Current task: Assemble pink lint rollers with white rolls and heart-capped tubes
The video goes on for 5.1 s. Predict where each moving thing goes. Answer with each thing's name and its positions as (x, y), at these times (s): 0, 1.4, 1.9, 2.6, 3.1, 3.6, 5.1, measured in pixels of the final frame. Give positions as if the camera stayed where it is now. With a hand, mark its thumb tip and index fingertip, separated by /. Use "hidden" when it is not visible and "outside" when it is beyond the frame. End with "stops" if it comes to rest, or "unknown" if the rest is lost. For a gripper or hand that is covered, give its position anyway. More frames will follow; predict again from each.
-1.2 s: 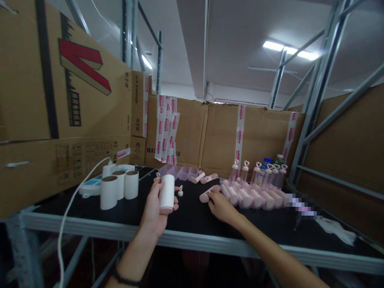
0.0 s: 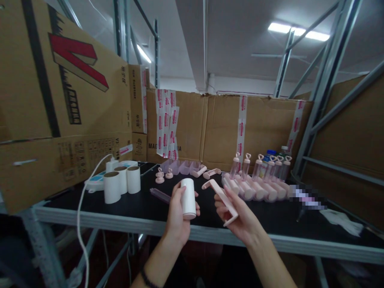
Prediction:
white paper roll: (188, 198) (215, 215) (224, 222) (227, 225) (229, 226) (176, 196) (181, 201)
pink roller frame: (222, 199) (230, 219) (237, 227) (240, 228) (240, 229) (187, 195) (193, 204)
translucent purple tube: (160, 195) (160, 195) (160, 195) (160, 195) (160, 195) (160, 195) (221, 207)
left hand: (188, 187)/(187, 182) (222, 199)/(214, 189) (234, 208)/(229, 196) (236, 213)/(233, 199) (240, 220)/(235, 196) (179, 178)/(186, 180) (198, 190)/(196, 186)
right hand: (223, 188)/(218, 189) (229, 193)/(219, 198) (240, 194)/(228, 202) (241, 198)/(230, 207) (246, 202)/(231, 194) (206, 168)/(195, 165) (227, 215)/(222, 202)

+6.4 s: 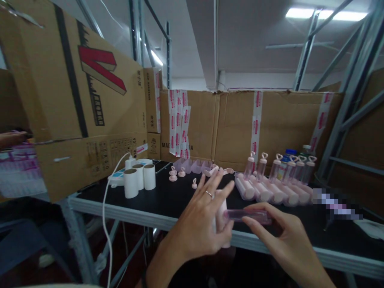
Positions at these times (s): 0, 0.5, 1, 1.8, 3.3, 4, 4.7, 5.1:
white paper roll: (218, 218) hidden hidden (165, 196) (142, 196) (162, 207) (192, 187) (203, 193)
pink roller frame: (223, 216) (154, 194) (149, 199) (174, 187) (146, 188) (157, 197) (181, 187) (192, 192)
translucent purple tube: (247, 216) (138, 162) (140, 160) (204, 187) (170, 171) (151, 177) (158, 186) (167, 187)
pink heart cap: (194, 184) (194, 184) (193, 186) (212, 183) (175, 162) (139, 153) (128, 183) (141, 184)
translucent purple cover: (206, 166) (206, 166) (206, 166) (206, 166) (206, 166) (208, 159) (206, 187) (213, 193)
left hand: (228, 220)/(236, 185) (149, 164)/(152, 167) (148, 166)/(151, 165) (209, 191)/(205, 191) (174, 174)/(176, 176) (160, 166)/(151, 168) (154, 174)/(154, 178) (168, 178)/(168, 182)
right hand: (245, 220)/(245, 217) (192, 170)/(192, 168) (186, 183)/(187, 179) (211, 176)/(214, 186) (207, 149)/(207, 156) (209, 156)/(213, 155) (207, 186)/(205, 185) (215, 186)/(208, 184)

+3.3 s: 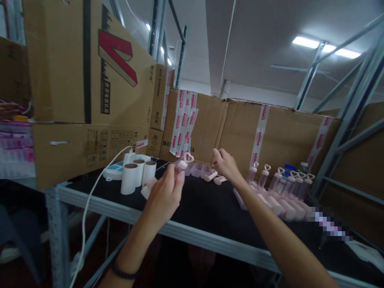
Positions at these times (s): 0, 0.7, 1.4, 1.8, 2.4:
white paper roll: (147, 192) (170, 207) (201, 189) (213, 196) (209, 226)
pink roller frame: (152, 185) (164, 196) (190, 188) (202, 194) (208, 212)
translucent purple tube: (176, 170) (160, 173) (167, 182) (178, 185) (202, 189)
pink heart cap: (185, 161) (154, 146) (142, 176) (156, 178) (201, 164)
translucent purple cover: (206, 171) (211, 163) (219, 190) (232, 196) (220, 230)
left hand: (183, 173)/(183, 176) (172, 163)/(160, 164) (165, 170)/(164, 174) (180, 176)/(178, 181) (206, 181)/(205, 180)
right hand: (215, 152)/(213, 159) (211, 160)/(215, 159) (214, 189)/(210, 188) (226, 191)/(216, 187) (222, 227)/(220, 201)

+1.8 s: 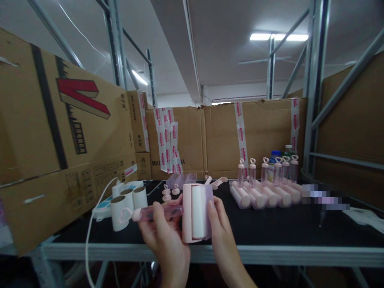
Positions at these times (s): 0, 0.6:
white paper roll: (199, 212) (200, 245)
pink roller frame: (187, 213) (198, 229)
translucent purple tube: (161, 212) (188, 207)
pink heart cap: (131, 215) (178, 183)
translucent purple cover: (208, 210) (204, 249)
left hand: (160, 203)/(161, 207) (189, 198)/(191, 196)
right hand: (209, 203)/(203, 200) (214, 241)/(209, 213)

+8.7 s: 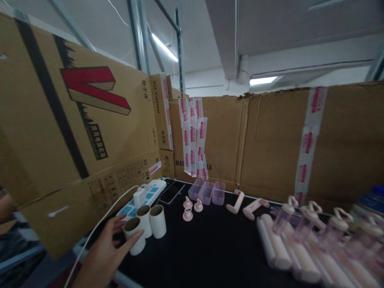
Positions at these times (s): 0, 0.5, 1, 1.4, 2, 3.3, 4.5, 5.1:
white paper roll: (135, 236) (121, 251) (165, 266) (170, 268) outside outside (197, 282) (203, 283)
pink heart cap: (188, 210) (188, 210) (189, 227) (196, 239) stops
round pink end plug: hidden hidden hidden hidden hidden (231, 266) (219, 264) (223, 275)
left hand: (140, 228)/(126, 217) (130, 238)/(123, 228) (177, 257)/(171, 243) (181, 258)/(176, 244) outside/(225, 264) outside/(233, 259) (188, 264)/(176, 235) (196, 262)/(187, 232)

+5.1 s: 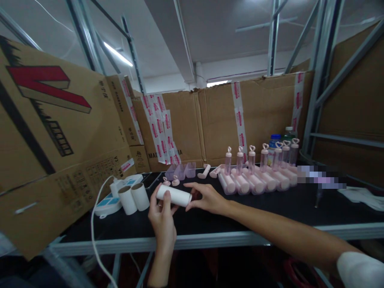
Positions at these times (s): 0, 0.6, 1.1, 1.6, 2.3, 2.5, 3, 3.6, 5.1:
white paper roll: (174, 196) (183, 206) (186, 207) (186, 205) (186, 206) (184, 207) (186, 207) (180, 200) hidden
round pink end plug: (190, 199) (190, 220) (191, 223) (194, 214) (192, 218) (190, 217) (191, 214) hidden hidden
left hand: (169, 192)/(162, 185) (180, 193)/(177, 186) (184, 193)/(179, 188) (176, 197)/(177, 197) (177, 196)/(179, 197) (177, 197)/(179, 197) (175, 198)/(177, 201) unknown
right hand: (186, 213)/(182, 186) (187, 235)/(178, 182) (188, 243)/(178, 180) (183, 227)/(178, 185) (183, 229)/(177, 187) (181, 225)/(176, 189) (182, 219)/(177, 199) (181, 223)/(174, 213) (181, 222)/(181, 214)

